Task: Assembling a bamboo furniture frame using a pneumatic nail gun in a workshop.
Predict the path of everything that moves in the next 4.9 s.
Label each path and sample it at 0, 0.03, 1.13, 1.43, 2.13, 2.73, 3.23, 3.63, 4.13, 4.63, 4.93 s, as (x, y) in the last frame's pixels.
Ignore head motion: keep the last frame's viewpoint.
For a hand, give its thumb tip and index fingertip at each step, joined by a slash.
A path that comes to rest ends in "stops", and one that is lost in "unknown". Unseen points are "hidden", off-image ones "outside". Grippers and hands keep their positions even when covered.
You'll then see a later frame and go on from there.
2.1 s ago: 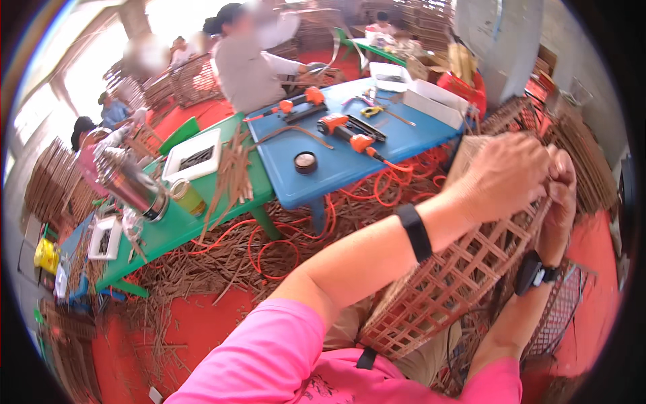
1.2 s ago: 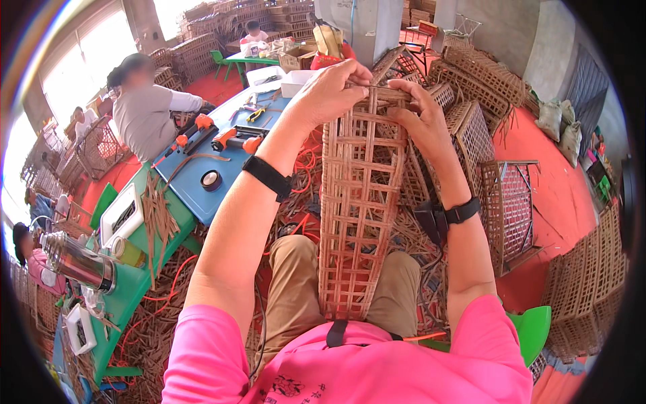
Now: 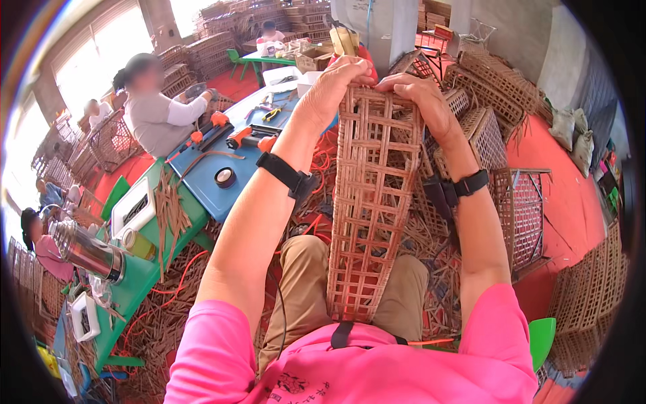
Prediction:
left hand: (363, 61)/(372, 66) (359, 58)/(371, 65) (363, 85)/(354, 77) (362, 103)/(346, 90) (355, 120)/(340, 102) (353, 130)/(347, 113) (348, 148)/(343, 139) (345, 147)/(339, 137) (342, 145)/(335, 134) stops
right hand: (401, 87)/(381, 84) (401, 87)/(381, 85) (395, 80)/(388, 88) (393, 79)/(390, 88) (394, 78)/(389, 86) (395, 77)/(391, 85) (388, 79)/(383, 83) (434, 125)/(423, 127) (413, 146)/(396, 145) (414, 149)/(393, 147) (409, 150)/(393, 145)

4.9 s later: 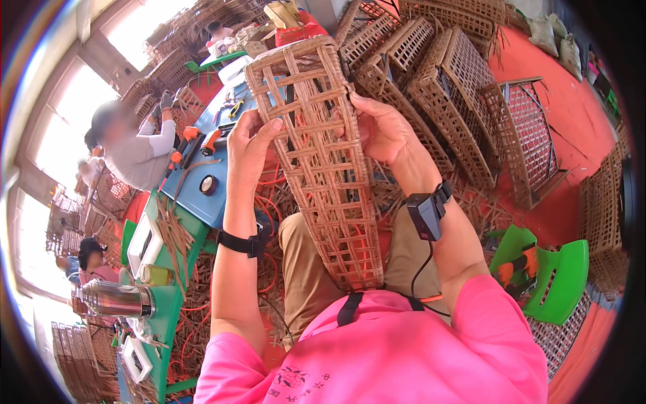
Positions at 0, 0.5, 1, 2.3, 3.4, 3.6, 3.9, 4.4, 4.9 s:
woven bamboo lattice frame: (321, 164) (319, 161) (319, 159) (329, 159) (331, 164) (330, 166) (329, 162) (333, 167) (343, 182)
left hand: (278, 120)/(273, 114) (272, 122)/(267, 114) (269, 124)/(264, 117) (298, 142)/(286, 134) (307, 114)/(281, 91) (311, 111)/(286, 91) (268, 77)/(254, 59) (279, 62)/(279, 51) (278, 64)/(269, 42)
right hand: (352, 97)/(336, 97) (358, 94)/(333, 97) (349, 100)/(332, 108) (336, 141)/(354, 113) (334, 134)/(374, 85) (335, 134)/(374, 84) (332, 96)/(368, 64) (301, 59)/(303, 40) (313, 49)/(311, 25)

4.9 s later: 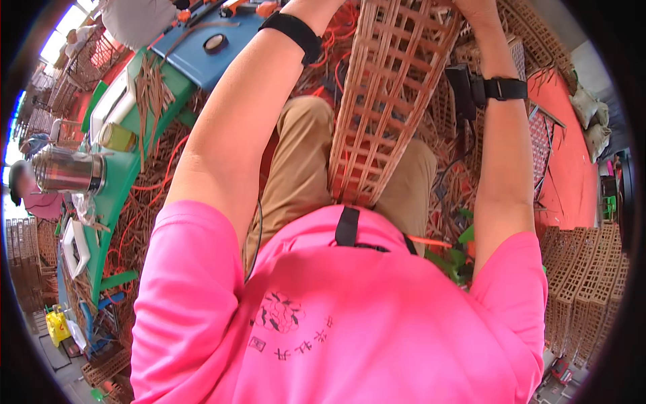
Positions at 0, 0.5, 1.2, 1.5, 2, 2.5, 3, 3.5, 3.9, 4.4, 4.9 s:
woven bamboo lattice frame: (389, 86) (383, 94) (380, 104) (380, 105) (392, 81) (387, 85) (377, 92) (381, 73) (408, 69) (405, 51) (388, 91)
left hand: outside (367, 80)/(352, 60) (353, 116)/(345, 89) (355, 126)/(343, 101) (354, 124)/(340, 118) (352, 142)/(338, 116) (342, 133)/(334, 115) (347, 118)/(341, 93) (364, 116)/(359, 85) (362, 108)/(356, 75) (355, 136)/(344, 109)
right hand: outside (393, 82)/(436, 62) (375, 121)/(427, 90) (374, 134)/(417, 105) (375, 136)/(416, 112) (367, 152)/(409, 120) (364, 147)/(401, 119) (373, 131)/(411, 98) (394, 133)/(427, 108) (403, 114)/(421, 98) (382, 137)/(407, 123)

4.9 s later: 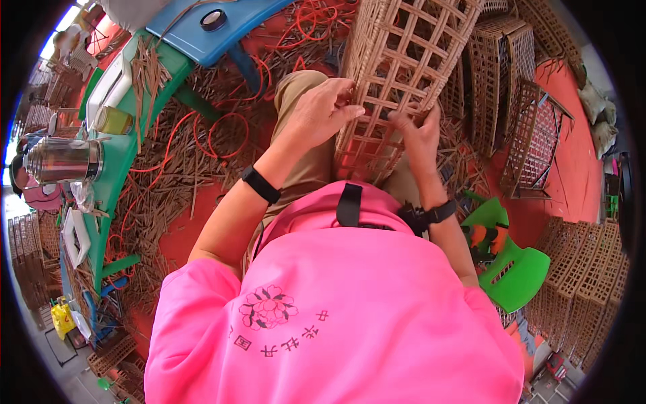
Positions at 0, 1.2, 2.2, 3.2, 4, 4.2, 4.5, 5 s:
woven bamboo lattice frame: (399, 66) (391, 84) (387, 85) (390, 70) (397, 51) (401, 47) (402, 42) (404, 35)
left hand: (362, 112)/(350, 84) (348, 145)/(338, 123) (341, 160)/(328, 143) (394, 150)/(395, 124) (400, 124)/(402, 106) (398, 115)/(400, 97) (410, 110)/(411, 91) (420, 108)/(422, 85)
right hand: (392, 114)/(418, 101) (377, 163)/(384, 143) (386, 155)/(397, 142) (397, 134)/(406, 133) (407, 110)/(418, 117) (405, 108)/(418, 117) (406, 110)/(417, 115) (412, 105)/(422, 107)

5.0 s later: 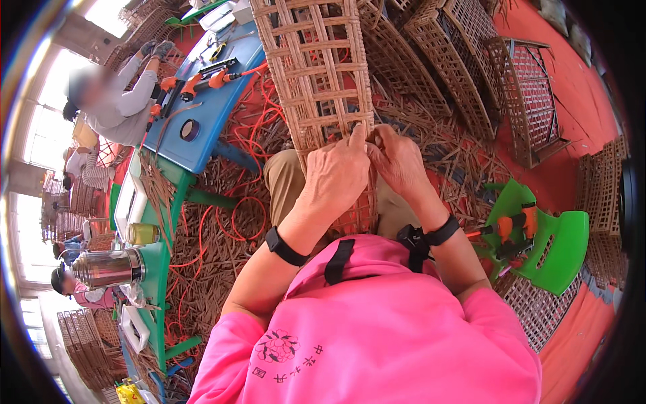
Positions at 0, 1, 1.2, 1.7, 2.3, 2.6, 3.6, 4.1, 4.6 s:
woven bamboo lattice frame: (323, 86) (312, 63) (322, 70) (328, 76) (308, 88) (301, 77) (331, 74) (331, 88) (316, 91)
orange pneumatic nail gun: (517, 224) (517, 224) (517, 224) (517, 224) (517, 224) (518, 218) (560, 192) (394, 42) (314, 49)
left hand: (365, 148)/(359, 124) (351, 120)/(348, 101) (306, 100)/(297, 85) (282, 34)/(256, 25) (269, 59)/(256, 44) (258, 57)/(246, 43) (285, 32)/(274, 27) (315, 42)/(288, 38) (304, 26)/(277, 20)
right hand: (365, 145)/(377, 140) (359, 111)/(370, 98) (353, 96)/(374, 99) (368, 103)/(372, 94) (446, 201)/(456, 187) (492, 209)/(502, 208) (563, 193)/(573, 182) (417, 77)/(425, 62) (348, 71)/(357, 59)

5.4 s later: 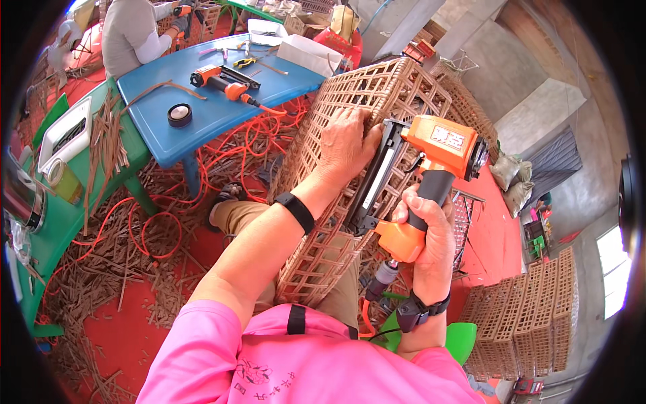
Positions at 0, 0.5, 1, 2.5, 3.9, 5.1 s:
woven bamboo lattice frame: (345, 182) (347, 182) (344, 179) (347, 183) (364, 189) (356, 191)
orange pneumatic nail gun: (424, 182) (418, 175) (410, 173) (416, 172) (486, 289) (449, 261)
left hand: (378, 127)/(367, 114) (378, 129)/(368, 115) (380, 128)/(371, 116) (381, 128)/(372, 115) (374, 137)/(390, 112) (389, 178)/(401, 172)
right hand: (417, 199)/(419, 189) (412, 196)/(414, 188) (407, 194)/(411, 185) (404, 193)/(408, 167) (451, 284)/(447, 258) (390, 263)/(394, 258)

